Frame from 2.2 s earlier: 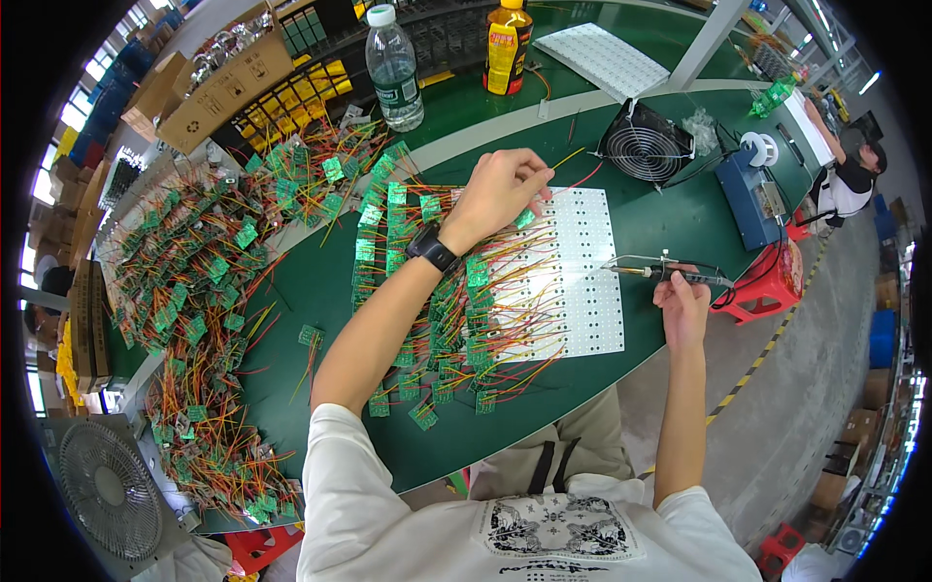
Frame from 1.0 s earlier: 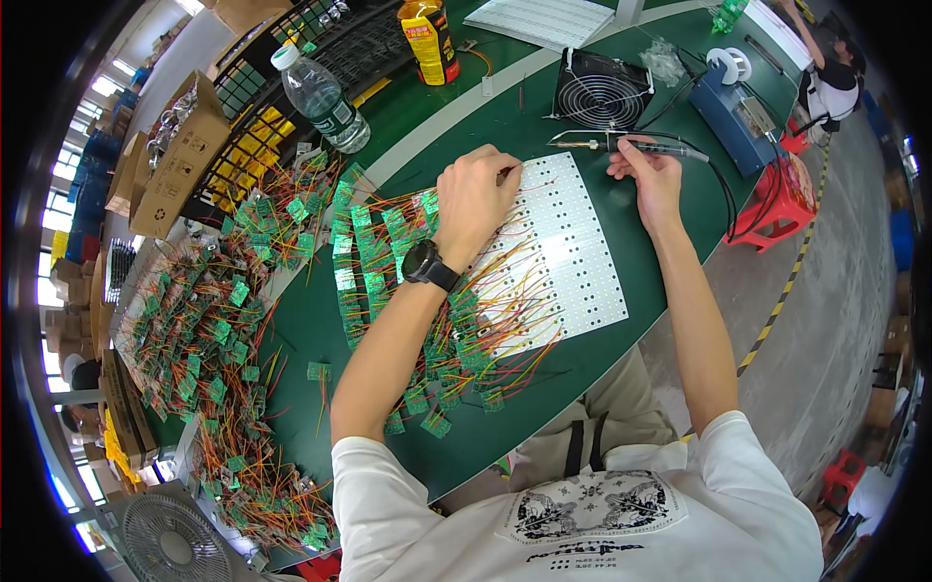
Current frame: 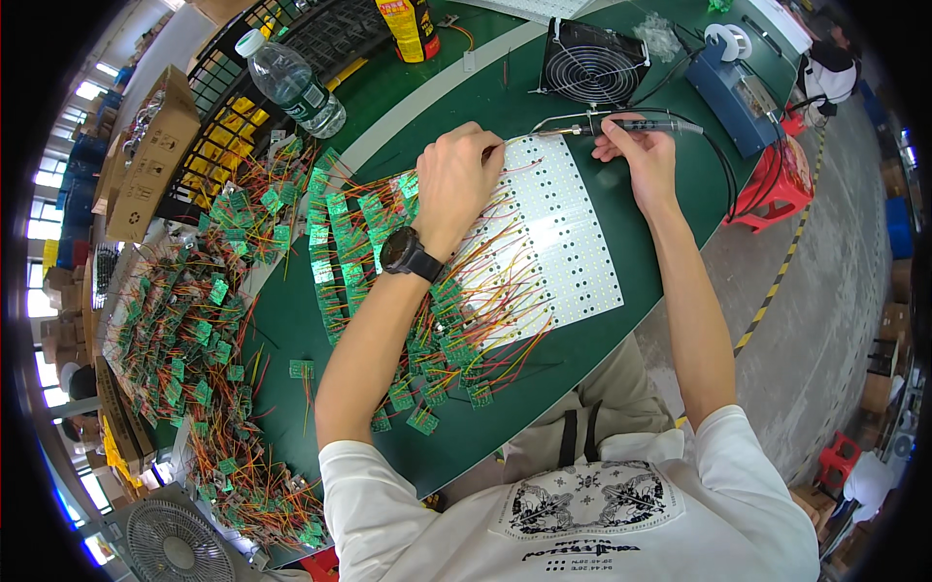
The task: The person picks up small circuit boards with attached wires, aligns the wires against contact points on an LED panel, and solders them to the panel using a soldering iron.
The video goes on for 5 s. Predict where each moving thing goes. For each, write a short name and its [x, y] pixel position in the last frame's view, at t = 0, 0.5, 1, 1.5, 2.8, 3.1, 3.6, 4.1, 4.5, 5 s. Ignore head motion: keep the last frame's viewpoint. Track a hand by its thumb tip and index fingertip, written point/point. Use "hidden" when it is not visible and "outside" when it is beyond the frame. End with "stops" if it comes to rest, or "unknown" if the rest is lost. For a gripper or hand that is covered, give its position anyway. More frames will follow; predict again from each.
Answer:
left hand: [498, 149]/[495, 145] [498, 149]/[495, 146] [511, 133]/[507, 132] [516, 141]/[506, 152] [510, 147]/[500, 146] [511, 147]/[501, 145] [511, 147]/[501, 144] [511, 147]/[501, 145] [511, 143]/[500, 137] [314, 151]/[321, 129]

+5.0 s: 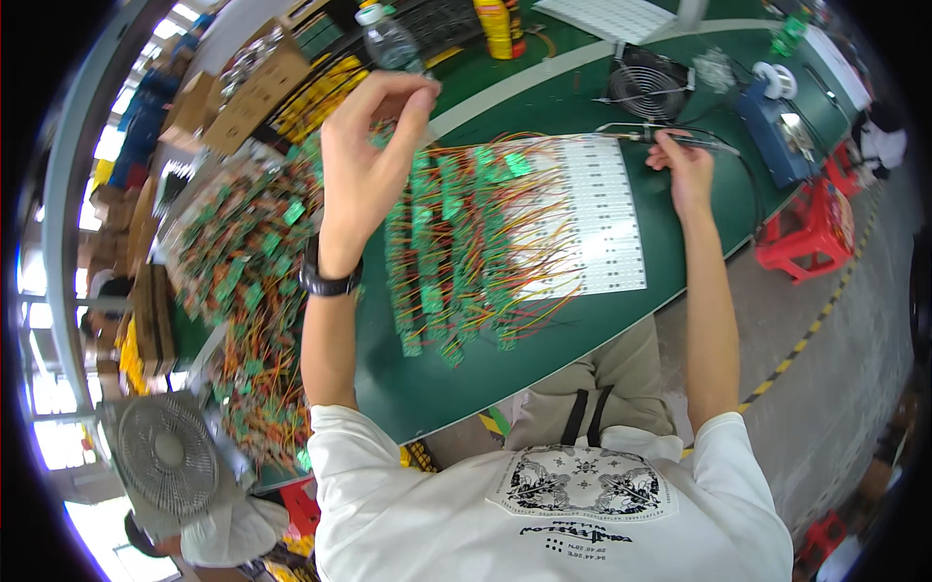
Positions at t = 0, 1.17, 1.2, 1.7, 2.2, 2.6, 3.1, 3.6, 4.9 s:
small green circuit board with wires: hidden [339, 351] [337, 353] [358, 319] hidden hidden hidden hidden hidden
left hand: [430, 100]/[436, 88] [353, 342]/[344, 336] [354, 345]/[345, 339] [345, 300]/[346, 285] [572, 114]/[576, 115] [568, 145]/[563, 140] [571, 147]/[566, 144] [570, 147]/[567, 143] [581, 156]/[577, 151]

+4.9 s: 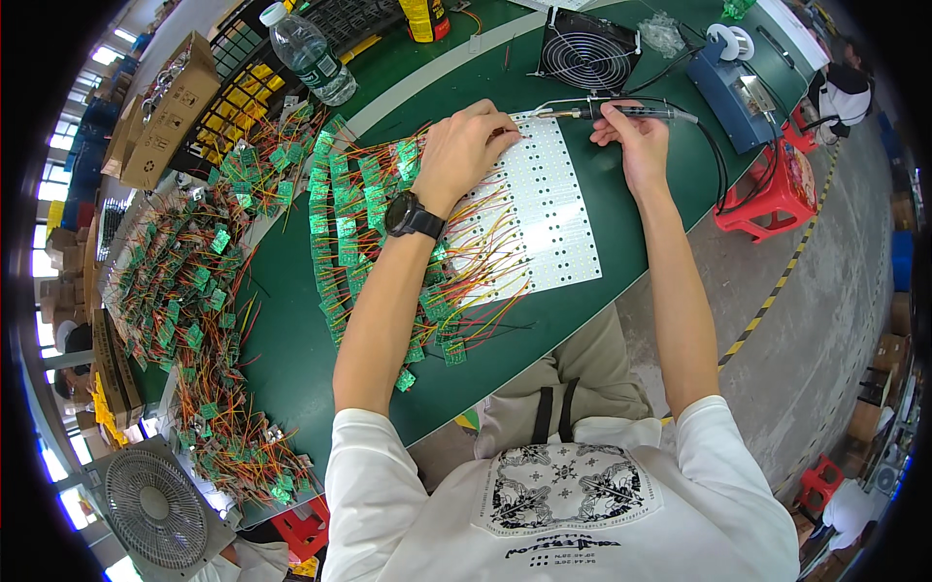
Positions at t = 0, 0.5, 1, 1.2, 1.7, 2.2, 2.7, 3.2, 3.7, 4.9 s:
small green circuit board with wires: hidden hidden hidden hidden hidden hidden hidden [253, 346] [296, 344] [289, 356]

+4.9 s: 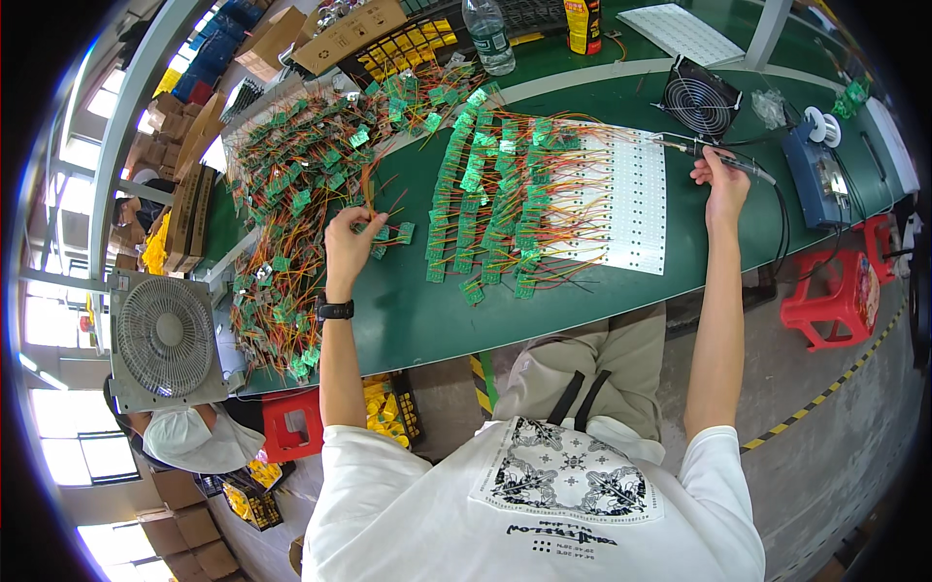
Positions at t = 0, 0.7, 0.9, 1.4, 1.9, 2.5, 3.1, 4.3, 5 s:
small green circuit board with wires: [379, 249] [379, 226] [361, 228] [396, 187] hidden hidden hidden hidden hidden
small green circuit board with wires: [405, 233] [376, 206] [368, 200] [398, 226] stops
small green circuit board with wires: [382, 233] [364, 228] [379, 228] [385, 254] stops
left hand: [385, 217]/[373, 218] [370, 205]/[349, 186] [362, 202]/[332, 176] [388, 168]/[391, 161] [627, 127]/[628, 125] [618, 145]/[616, 140] [617, 142]/[615, 137] [615, 142]/[615, 138] [634, 159]/[633, 151]

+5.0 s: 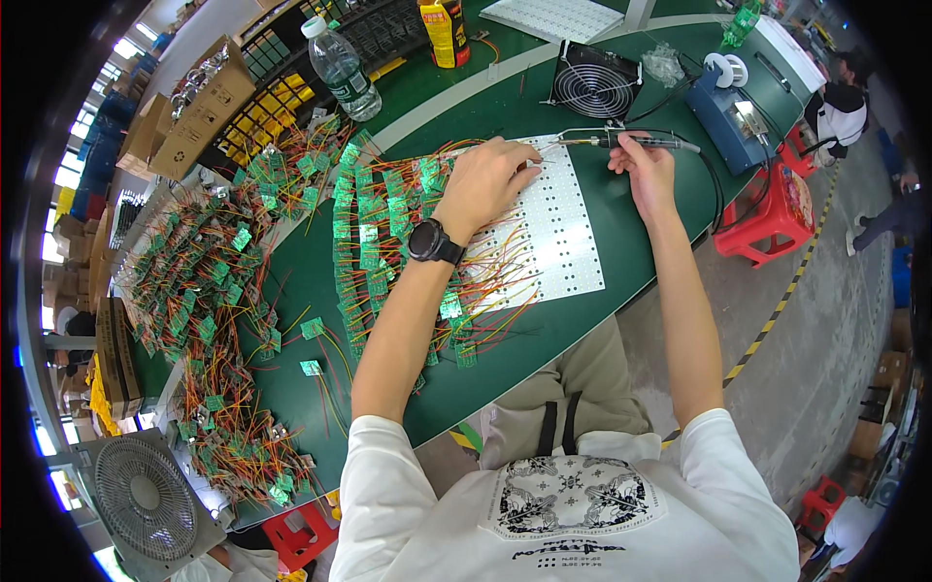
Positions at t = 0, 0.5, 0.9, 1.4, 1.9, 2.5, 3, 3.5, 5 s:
left hand: [540, 172]/[535, 162] [531, 151]/[530, 142] [525, 163]/[521, 161] [518, 162]/[517, 159] [518, 162]/[516, 159] [520, 161]/[517, 158] [362, 200]/[351, 187] [321, 340]/[316, 317] [524, 171]/[516, 169]

